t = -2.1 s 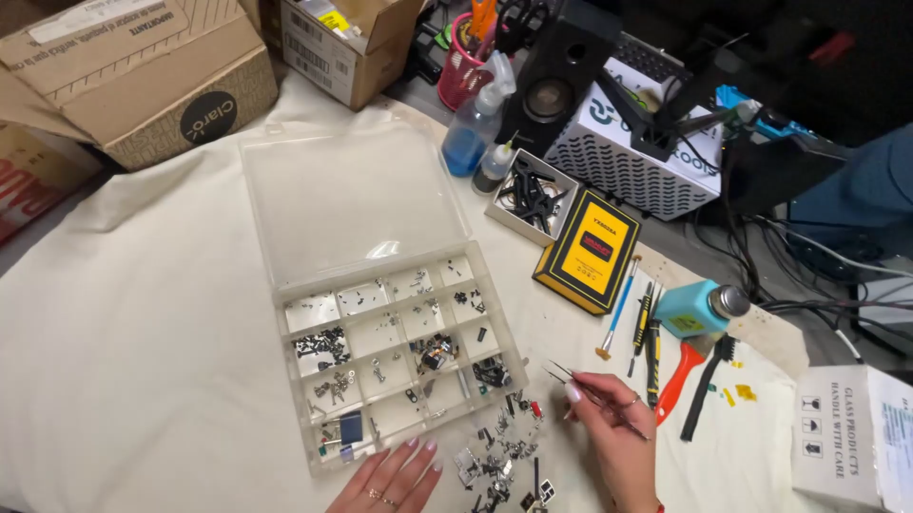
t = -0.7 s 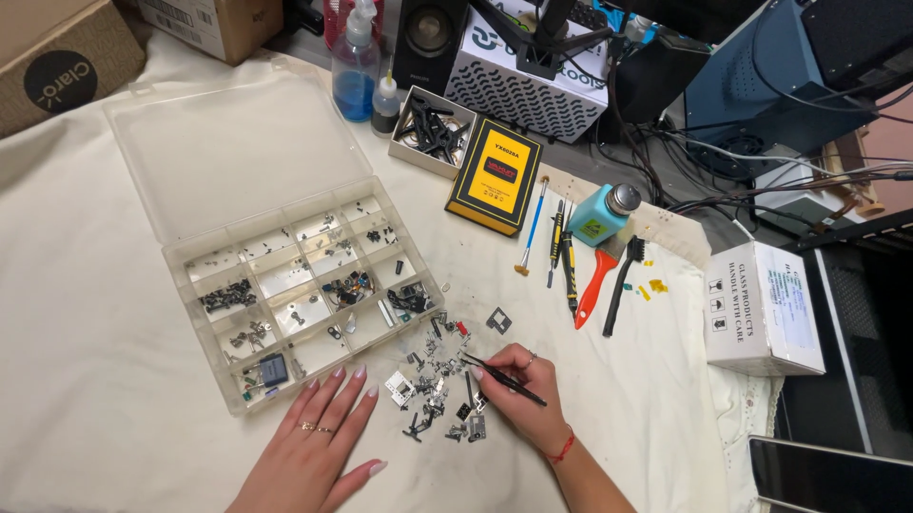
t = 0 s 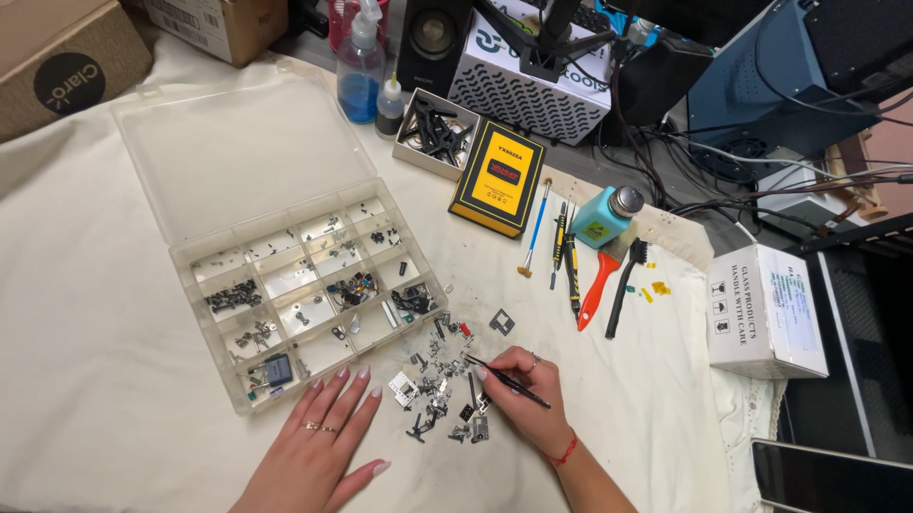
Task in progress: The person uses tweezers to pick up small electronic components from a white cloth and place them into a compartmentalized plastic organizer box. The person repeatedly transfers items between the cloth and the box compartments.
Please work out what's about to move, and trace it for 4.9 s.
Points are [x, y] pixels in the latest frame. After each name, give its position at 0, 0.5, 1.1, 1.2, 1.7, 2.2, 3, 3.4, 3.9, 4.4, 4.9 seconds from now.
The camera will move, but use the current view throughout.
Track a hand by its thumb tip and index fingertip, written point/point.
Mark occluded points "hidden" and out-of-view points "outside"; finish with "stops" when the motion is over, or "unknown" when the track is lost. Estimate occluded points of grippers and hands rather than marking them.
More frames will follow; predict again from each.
black curved-tip tweezers: [508, 380] [468, 345] [329, 247] [325, 245] [337, 249] [487, 308] [523, 360] [504, 378] [492, 386] [484, 391] [518, 364]
right hand: [479, 370]/[489, 375] [433, 335]/[442, 336] [295, 244]/[309, 249] [290, 242]/[304, 249] [302, 256]/[314, 241] [462, 309]/[470, 296] [503, 359]/[510, 354] [484, 369]/[489, 367] [473, 376]/[478, 370] [469, 376]/[472, 372] [495, 355]/[500, 359]

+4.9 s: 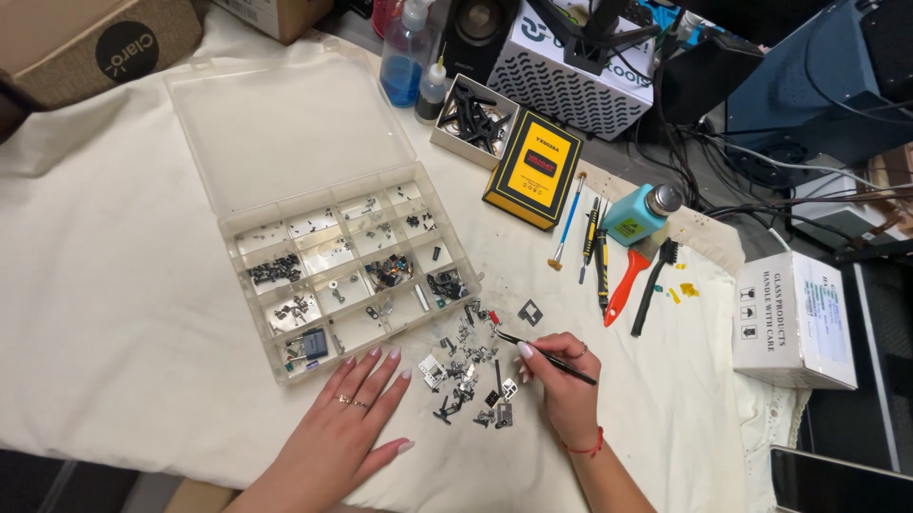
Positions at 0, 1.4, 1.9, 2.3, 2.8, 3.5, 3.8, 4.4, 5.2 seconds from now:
black curved-tip tweezers: [548, 359] [425, 189] [403, 191] [396, 192] [477, 217] [561, 359] [555, 364] [544, 368] [518, 418]
right hand: [526, 349]/[530, 353] [398, 190]/[408, 194] [380, 201]/[387, 206] [375, 199]/[381, 204] [450, 221]/[459, 212] [537, 350]/[543, 349] [533, 356]/[532, 354] [522, 369]/[527, 360] [495, 405]/[504, 409]

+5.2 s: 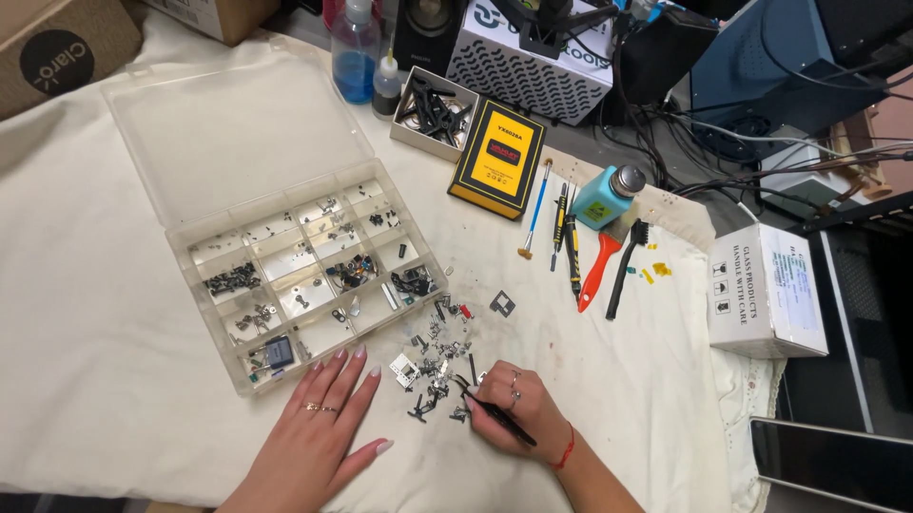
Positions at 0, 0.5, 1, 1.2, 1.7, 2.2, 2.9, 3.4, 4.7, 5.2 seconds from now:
black curved-tip tweezers: [494, 410] [489, 413] [482, 417] [481, 415] [525, 387] [552, 371] [509, 341] [417, 215] [364, 198] [531, 315]
right hand: [469, 400]/[479, 403] [466, 396]/[481, 405] [458, 395]/[480, 409] [458, 394]/[480, 411] [498, 377]/[508, 378] [527, 362]/[538, 365] [480, 340]/[487, 339] [383, 221]/[387, 214] [339, 203]/[342, 199] [508, 307]/[509, 311]

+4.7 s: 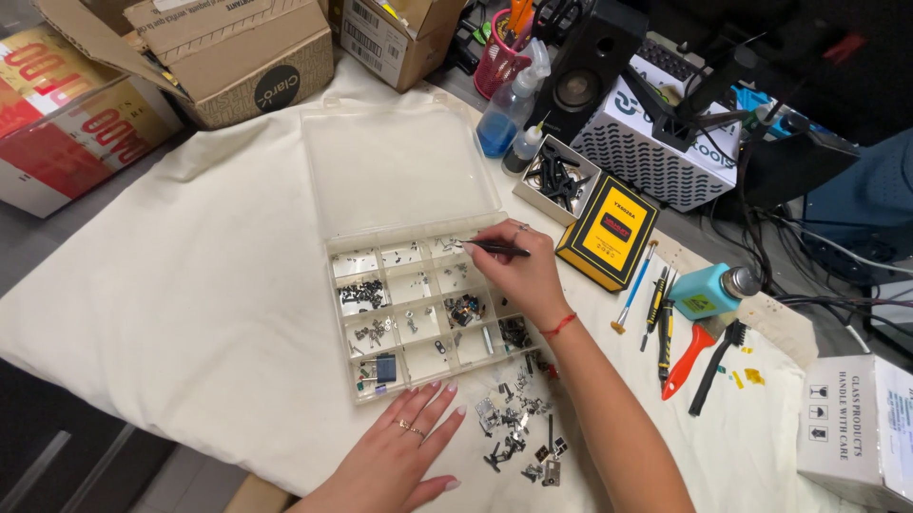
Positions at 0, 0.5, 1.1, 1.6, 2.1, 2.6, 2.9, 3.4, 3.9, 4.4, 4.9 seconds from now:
black curved-tip tweezers: [492, 247] [619, 391] [614, 449] [604, 445] [585, 428] [578, 427] [576, 427] [579, 423] [582, 425] [582, 416] [556, 401]
right hand: [469, 246]/[472, 243] [596, 377]/[596, 381] [589, 445]/[590, 431] [580, 440]/[585, 427] [558, 427]/[562, 418] [555, 426]/[558, 420] [553, 426]/[557, 419] [557, 418]/[562, 411] [557, 420]/[562, 414] [562, 410]/[567, 402] [537, 400]/[542, 394]

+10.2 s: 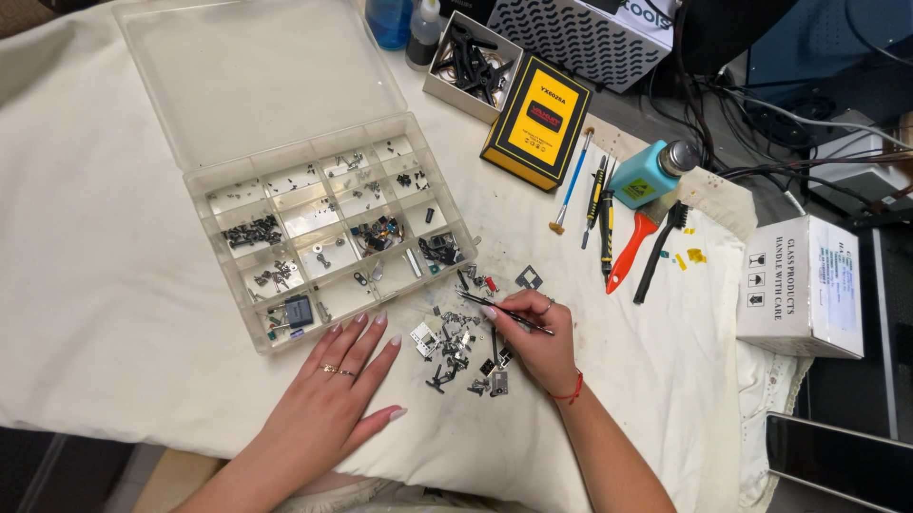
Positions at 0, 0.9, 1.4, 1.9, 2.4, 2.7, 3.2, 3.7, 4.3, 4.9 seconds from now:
black curved-tip tweezers: [508, 313] [508, 314] [507, 314] [503, 315] [503, 315] [505, 315] [494, 314] [352, 205] [286, 190] [391, 198]
right hand: [489, 313]/[497, 312] [489, 314]/[498, 314] [488, 313]/[498, 314] [483, 314]/[491, 313] [484, 315]/[492, 315] [485, 315]/[494, 317] [471, 311]/[480, 313] [319, 201]/[333, 206] [255, 192]/[268, 195] [360, 194]/[374, 196]

